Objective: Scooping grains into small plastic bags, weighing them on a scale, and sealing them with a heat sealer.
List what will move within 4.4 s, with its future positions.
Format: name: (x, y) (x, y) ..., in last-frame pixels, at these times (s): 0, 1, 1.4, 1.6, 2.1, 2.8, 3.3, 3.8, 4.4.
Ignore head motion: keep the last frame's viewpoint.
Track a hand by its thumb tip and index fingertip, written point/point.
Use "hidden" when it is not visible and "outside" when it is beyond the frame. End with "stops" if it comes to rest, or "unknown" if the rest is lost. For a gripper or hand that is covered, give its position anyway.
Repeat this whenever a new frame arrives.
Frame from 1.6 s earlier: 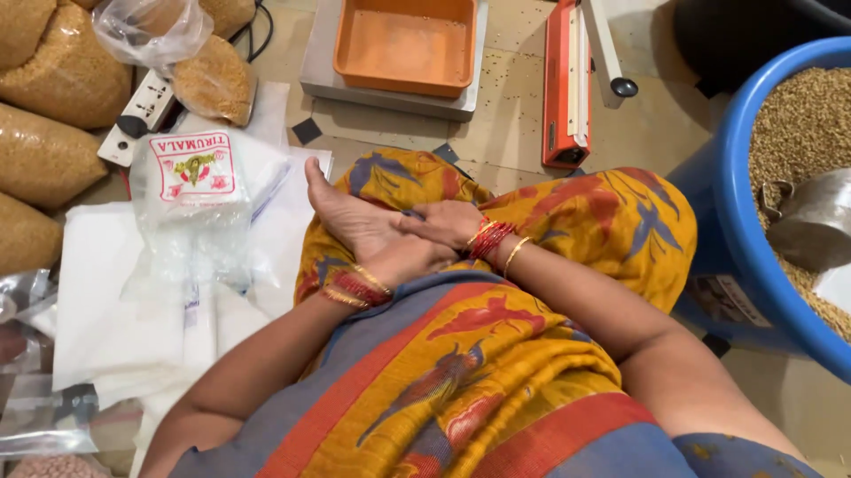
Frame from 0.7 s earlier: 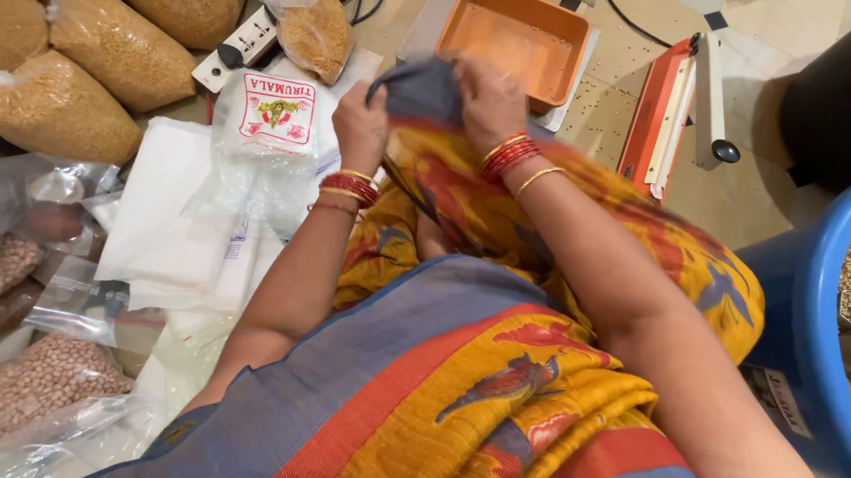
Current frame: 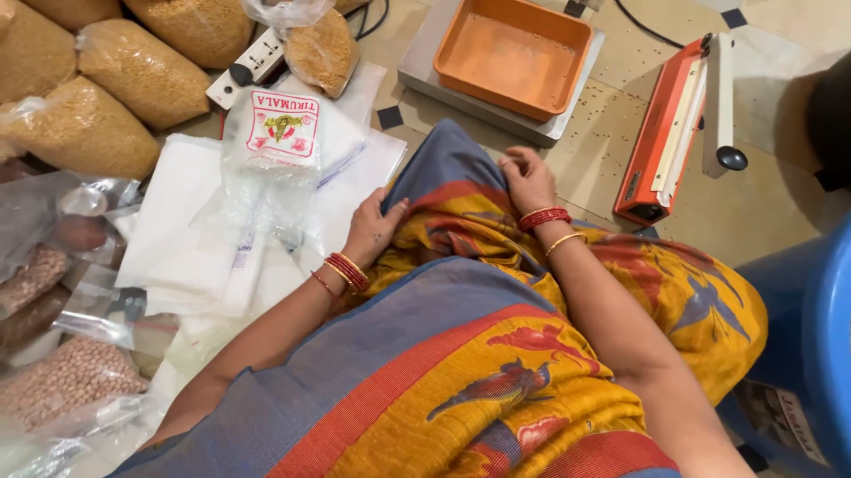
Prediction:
small clear plastic bag: outside outside outside outside outside outside (730, 165) (680, 183) (637, 228)
left hand: (402, 195)/(391, 205) (496, 196)/(495, 160) (585, 241)/(578, 233) (599, 249)/(592, 245) (599, 255)/(592, 249) (620, 252)/(614, 248) (636, 205)/(640, 206) (630, 198)/(615, 205) (622, 206)/(609, 211)
right hand: (504, 160)/(506, 154) (492, 255)/(495, 251) (667, 271)/(667, 264) outside outside outside (703, 209)/(712, 202) (663, 208)/(677, 202) outside

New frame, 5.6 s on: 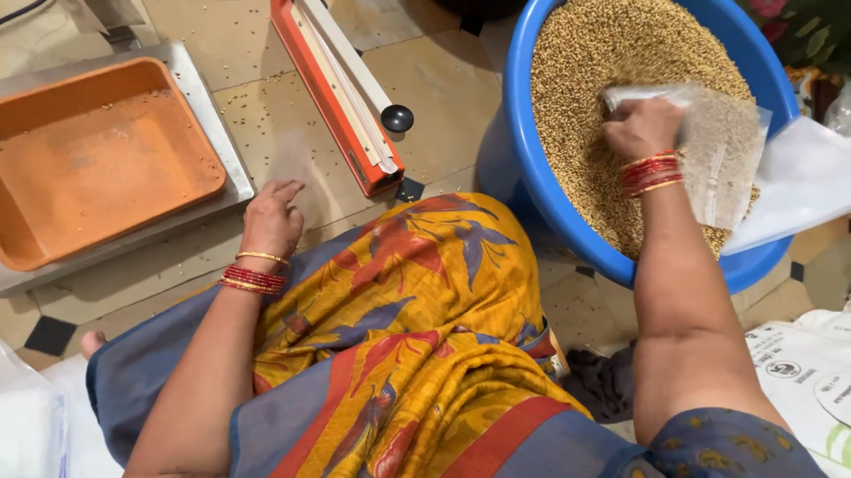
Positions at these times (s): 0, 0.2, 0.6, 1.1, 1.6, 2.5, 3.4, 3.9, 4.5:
steel scooping mug: (636, 104) (592, 134) (625, 98) (605, 73) (326, 190) (205, 152) (617, 176) (663, 80) (94, 63)
small clear plastic bag: (293, 173) (291, 164) (289, 172) (288, 165) (251, 150) (261, 193) (194, 132) (159, 138) (154, 133)
left hand: (290, 212)/(301, 184) (294, 215)/(297, 177) (291, 216)/(306, 184) (296, 208)/(313, 180) (294, 176)/(294, 159) (301, 188)/(257, 129) (191, 149)/(125, 103) (220, 158)/(195, 116) (214, 142)/(203, 131)
right hand: (616, 125)/(620, 116) (586, 135)/(582, 129) (693, 87)/(699, 97) (720, 79)/(715, 106) (390, 159)/(397, 152) (265, 174)/(278, 152) (619, 153)/(626, 144) (748, 65)/(757, 85) (212, 96)/(235, 88)

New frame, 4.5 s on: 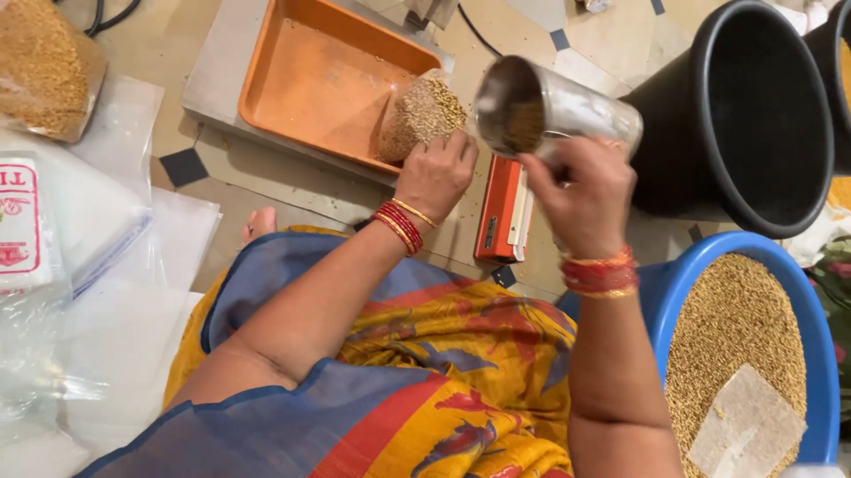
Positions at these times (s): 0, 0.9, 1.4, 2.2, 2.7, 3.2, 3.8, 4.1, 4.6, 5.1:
steel scooping mug: (556, 114) (790, 306) (694, 387) stops
small clear plastic bag: (423, 117) (416, 117) (416, 117) (416, 117) (416, 117) (400, 102) (435, 73) (468, 209) (444, 224) (446, 212)
left hand: (461, 161)/(462, 147) (466, 177)/(477, 161) (471, 190)/(487, 171) (472, 191)/(482, 179) (465, 182)/(484, 148) (427, 131)/(413, 127) (436, 97)/(432, 92) (479, 184)/(484, 188) (417, 186)/(417, 193) (422, 171)/(423, 176)
right hand: (532, 155)/(557, 167) (850, 336)/(839, 341) (599, 214)/(600, 199) (518, 91)/(511, 81) (689, 317)/(715, 311) (419, 240)/(423, 229) (429, 230)/(430, 218) (530, 218)/(541, 188) (494, 246)/(491, 246) (500, 237)/(494, 237)

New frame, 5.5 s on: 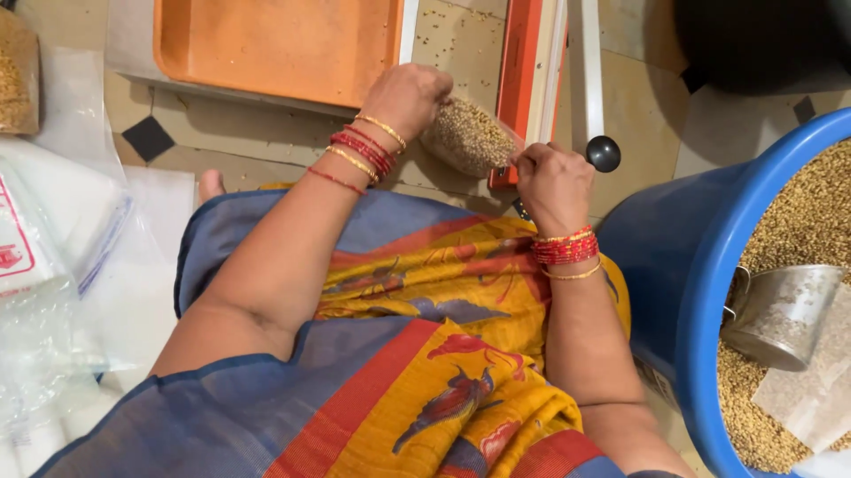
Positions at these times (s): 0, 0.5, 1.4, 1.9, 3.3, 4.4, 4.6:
small clear plastic bag: (471, 135) (464, 147) (450, 162) (481, 133) (491, 105) (505, 87) (504, 87)
left hand: (441, 96)/(444, 96) (455, 93)/(453, 92) (459, 96)/(448, 106) (464, 133)/(432, 119) (478, 127)/(460, 110) (484, 112)/(482, 92) (483, 110)/(482, 92)
right hand: (519, 156)/(521, 161) (511, 179)/(513, 178) (457, 166)/(480, 148) (518, 116)/(526, 122) (645, 126)/(627, 112) (555, 112)/(552, 117) (555, 112)/(552, 119)

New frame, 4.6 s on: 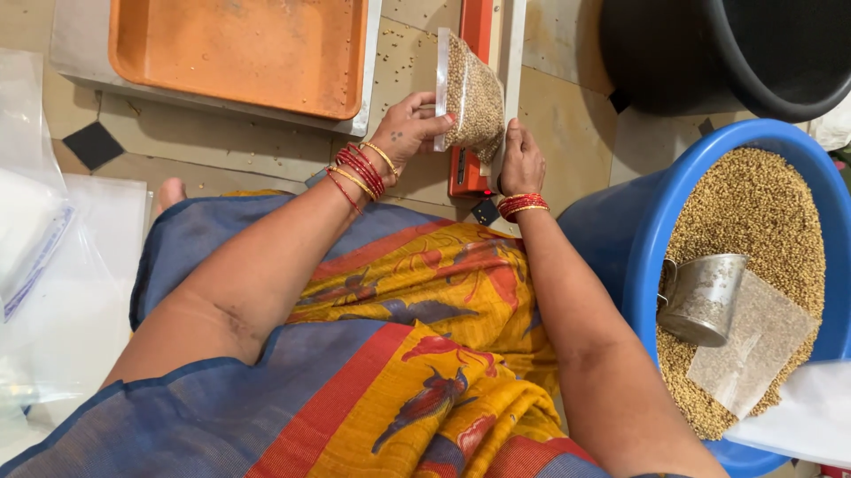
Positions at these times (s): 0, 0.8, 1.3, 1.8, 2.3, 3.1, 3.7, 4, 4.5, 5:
small clear plastic bag: (469, 96) (464, 98) (468, 103) (459, 102) (473, 72) (426, 117) hidden hidden hidden hidden
small clear plastic bag: (753, 345) (753, 345) (753, 345) (753, 345) (753, 345) (753, 345) (753, 345) (753, 345) (755, 352) (817, 339)
left hand: (452, 116)/(448, 99) (447, 117)/(441, 102) (452, 119)/(443, 106) (439, 105)/(434, 112) (393, 28)/(415, 58) (428, 69)/(421, 85) (384, 20)/(402, 57) (388, 19)/(401, 49) (408, 37)/(416, 64) (419, 55)/(422, 67)
right hand: (515, 121)/(510, 128) (540, 119)/(552, 112) (495, 143)/(459, 155) (486, 122)/(475, 124) (500, 115)/(498, 92) (463, 111)/(440, 100) unknown

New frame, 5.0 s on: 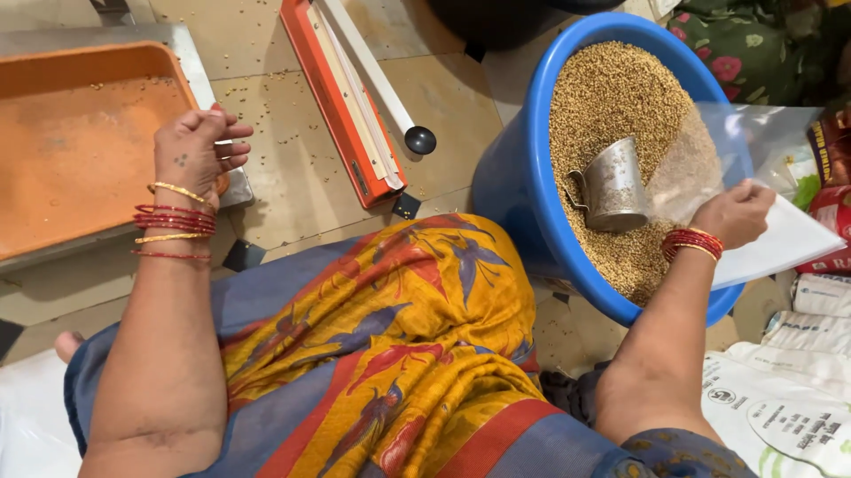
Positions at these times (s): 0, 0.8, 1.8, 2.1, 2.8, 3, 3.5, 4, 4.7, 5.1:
steel scooping mug: (614, 186) (614, 186) (637, 169) (630, 168) (637, 163) (588, 171) (634, 116) (492, 130) (326, 181) (313, 144)
small clear plastic bag: (718, 159) (351, 99) (329, 178) (310, 168) (308, 157) (301, 132) (305, 134) (276, 137) (250, 150) (259, 186)
left hand: (218, 111)/(230, 119) (340, 182)/(337, 150) (326, 165)/(323, 184) (297, 164)/(289, 166) (298, 179)/(305, 152) (299, 185)/(311, 149) (305, 183)/(321, 146) (296, 182)/(319, 146) (310, 181)/(305, 139) (329, 187)/(295, 122)
right hand: (746, 182)/(743, 191) (397, 55)/(411, 23) (582, 160)/(591, 164) (571, 169)/(599, 185) (617, 150)/(623, 150) (597, 135)/(602, 140) (705, 128)/(700, 147) (585, 133)/(591, 145) (346, 173)/(369, 173) (293, 185)/(307, 168)

